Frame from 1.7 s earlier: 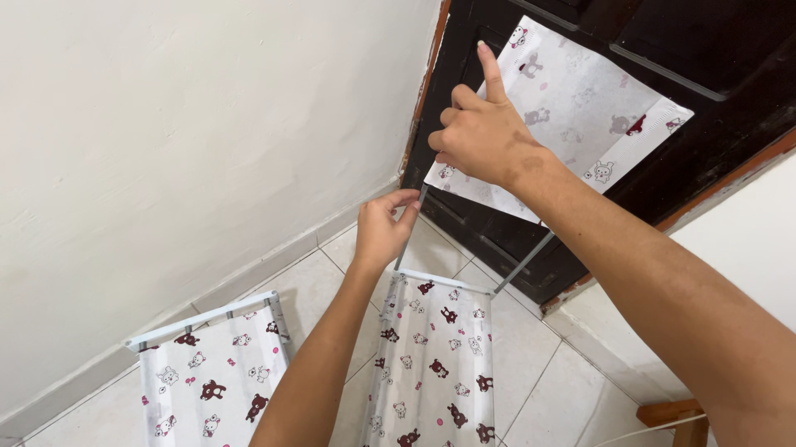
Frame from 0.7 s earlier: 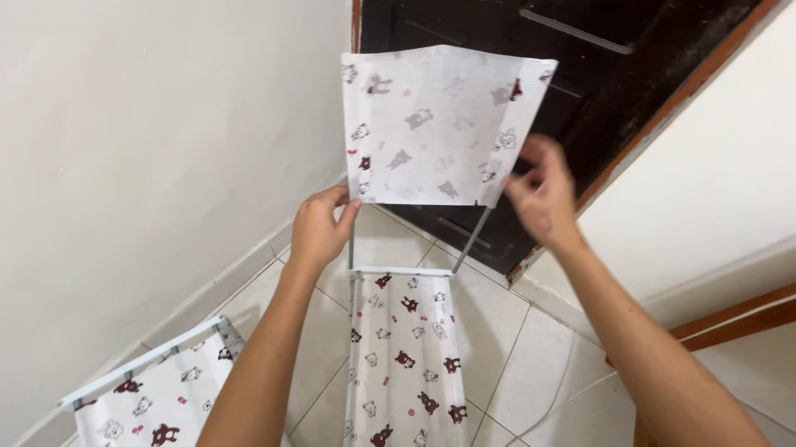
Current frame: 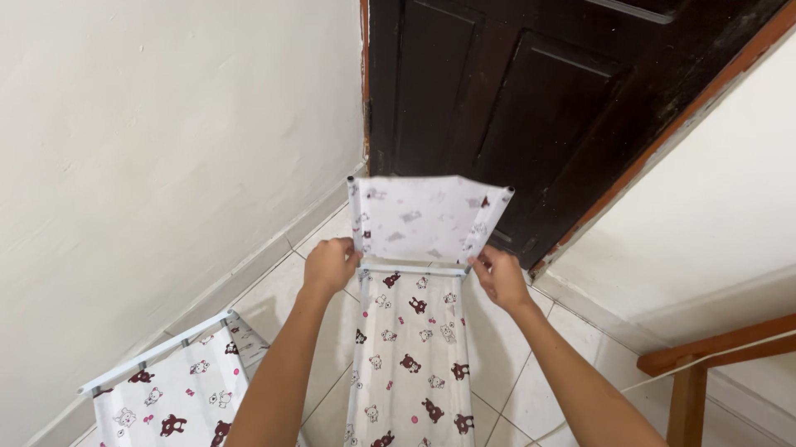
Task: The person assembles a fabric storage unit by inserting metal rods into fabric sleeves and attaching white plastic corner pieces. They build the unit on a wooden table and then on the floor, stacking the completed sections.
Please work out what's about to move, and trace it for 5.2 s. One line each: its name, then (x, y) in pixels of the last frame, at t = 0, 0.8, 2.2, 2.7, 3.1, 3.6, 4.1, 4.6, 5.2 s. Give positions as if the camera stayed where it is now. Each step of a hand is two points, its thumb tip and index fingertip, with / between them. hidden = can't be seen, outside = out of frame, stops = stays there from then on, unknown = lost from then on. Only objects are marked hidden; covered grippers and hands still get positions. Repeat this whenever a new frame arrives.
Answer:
bear-print fabric side panel: (423, 220) (375, 297) (375, 297) (375, 297) hidden hidden hidden hidden hidden
bear-print shelf section with white end brackets: (180, 395) (180, 395) outside (262, 252) (485, 238) (452, 240) (436, 248) (441, 251) (425, 269)
left hand: (359, 254)/(354, 255) (165, 353)/(154, 314) unknown
right hand: (470, 255)/(470, 250) (466, 351)/(455, 312) unknown

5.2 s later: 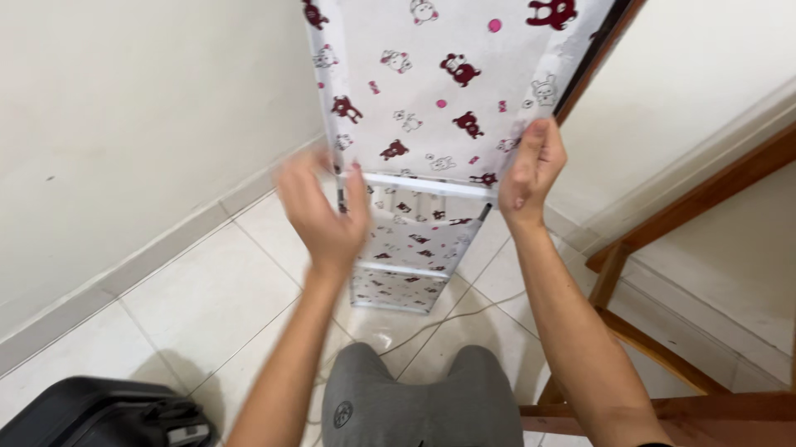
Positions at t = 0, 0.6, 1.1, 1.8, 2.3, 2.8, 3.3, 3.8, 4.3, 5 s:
bear-print shelf section with white end brackets: (442, 87) (423, 116) (423, 126) (416, 124) (419, 108) (438, 73) (393, 42) (364, 1) (351, 2) (341, 24)
bear-print shelf base with upright metal rods: (408, 252) (408, 252) (408, 252) (408, 252) (408, 252) (408, 252) (394, 262) (385, 235) (346, 225) (346, 225)
left hand: (366, 174)/(343, 164) (474, 230)/(475, 221) (473, 229)/(473, 220) (472, 230)/(472, 222) (474, 231)/(472, 221) (317, 184)/(332, 173) (433, 274)/(374, 241) (312, 241)/(296, 226) (470, 204)/(448, 176) (489, 178)/(481, 173)
right hand: (542, 125)/(522, 150) (530, 135)/(510, 157) (528, 138)/(510, 162) (486, 188)/(481, 168) (480, 212)/(480, 210) (497, 202)/(493, 200) (462, 212)/(464, 211) (475, 202)/(473, 193) (500, 157)/(507, 150) (502, 143)/(501, 151)

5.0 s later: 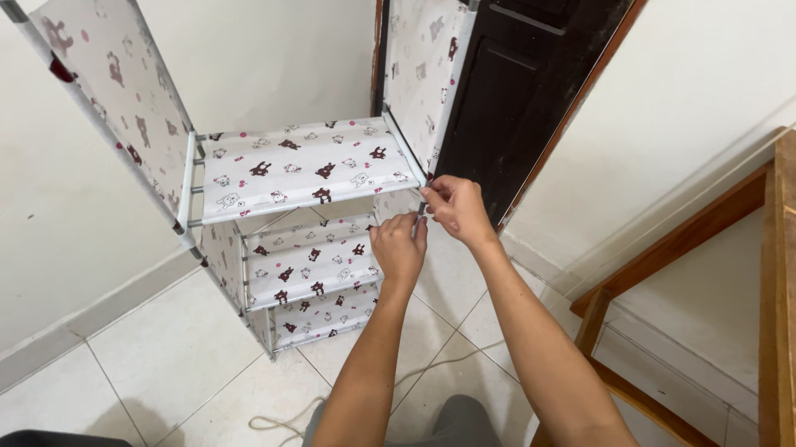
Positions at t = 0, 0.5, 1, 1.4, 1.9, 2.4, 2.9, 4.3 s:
bear-print shelf section with white end brackets: (280, 106) (261, 105) (275, 116) (297, 134) (293, 136) (295, 140) (303, 138) (347, 122)
left hand: (422, 221)/(415, 216) (406, 217)/(402, 211) (379, 186)/(374, 186) (380, 194)/(375, 194) (379, 199)/(372, 198) (380, 194)/(372, 193) (374, 195)/(365, 193) (458, 265)/(446, 257)
right hand: (424, 190)/(427, 197) (413, 186)/(417, 198) (408, 153)/(403, 165) (416, 169)/(412, 177) (411, 171)/(408, 176) (413, 178)/(410, 181) (419, 183)/(416, 184) (524, 231)/(531, 215)

